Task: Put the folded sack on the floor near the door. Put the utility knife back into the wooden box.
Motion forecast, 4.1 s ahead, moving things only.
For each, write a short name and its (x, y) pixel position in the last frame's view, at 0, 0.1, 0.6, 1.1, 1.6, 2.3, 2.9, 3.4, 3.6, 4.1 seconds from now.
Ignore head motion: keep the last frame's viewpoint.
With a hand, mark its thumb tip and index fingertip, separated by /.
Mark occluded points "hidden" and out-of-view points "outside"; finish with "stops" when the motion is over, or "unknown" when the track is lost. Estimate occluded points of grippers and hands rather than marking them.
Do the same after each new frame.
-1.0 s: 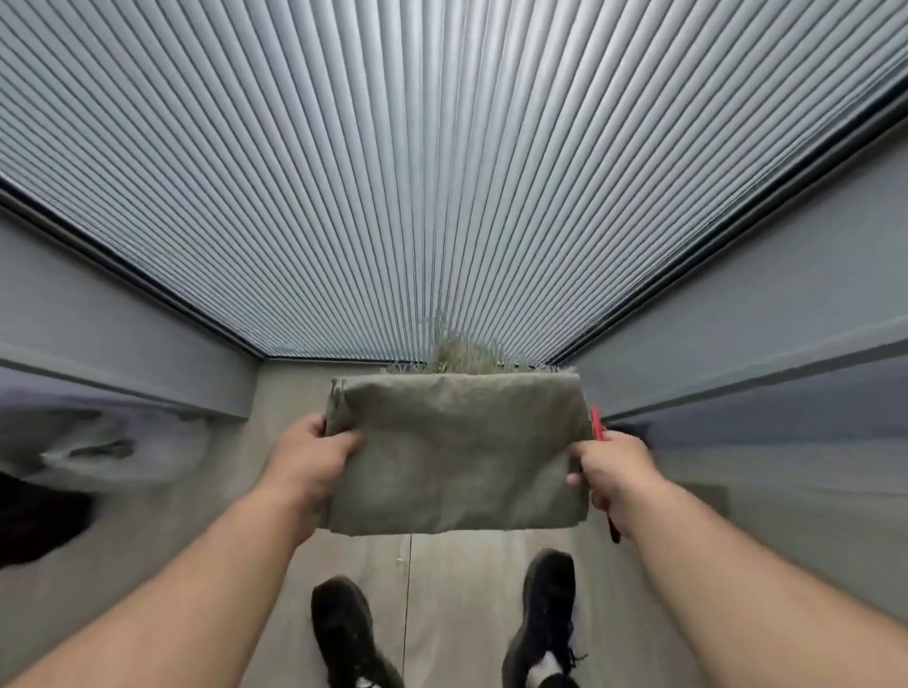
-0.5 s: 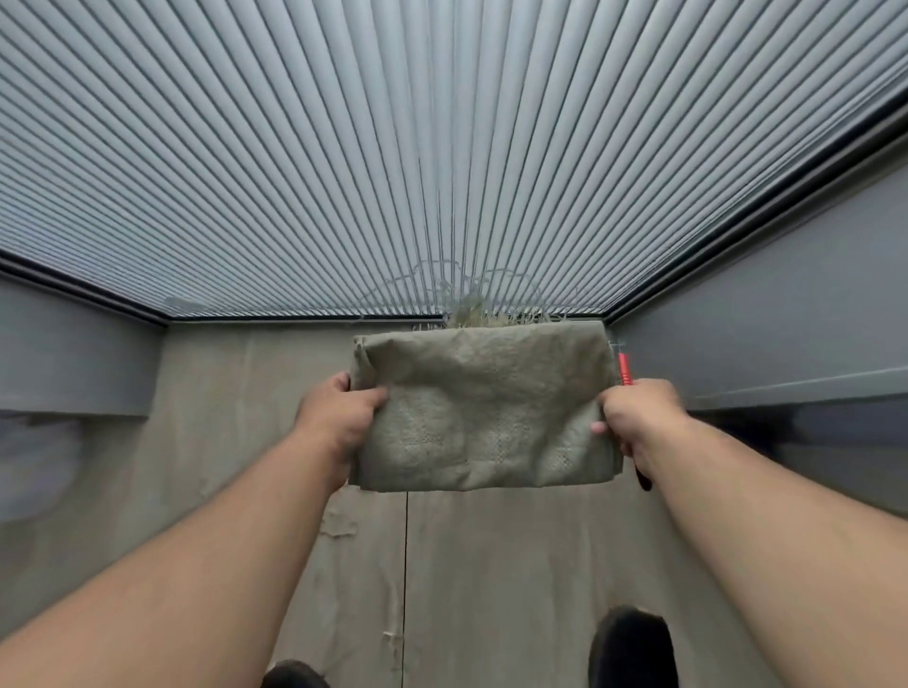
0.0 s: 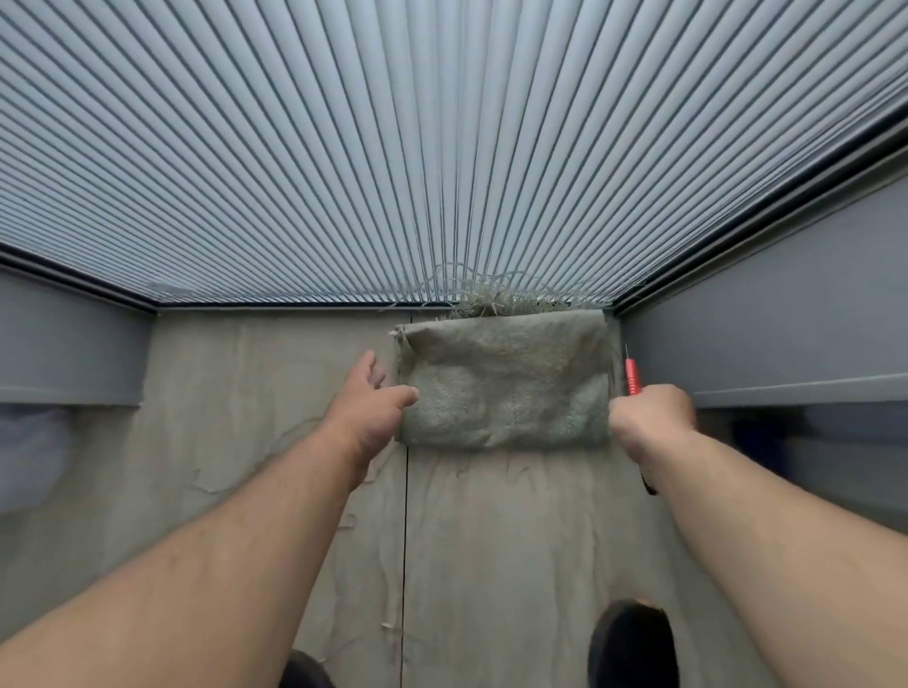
red utility knife: (633, 383) (631, 413) hidden hidden hidden hidden hidden hidden hidden hidden
left hand: (412, 400)/(371, 354) (389, 436)/(355, 378) unknown
right hand: (615, 411)/(621, 411) (610, 453)/(624, 452) unknown

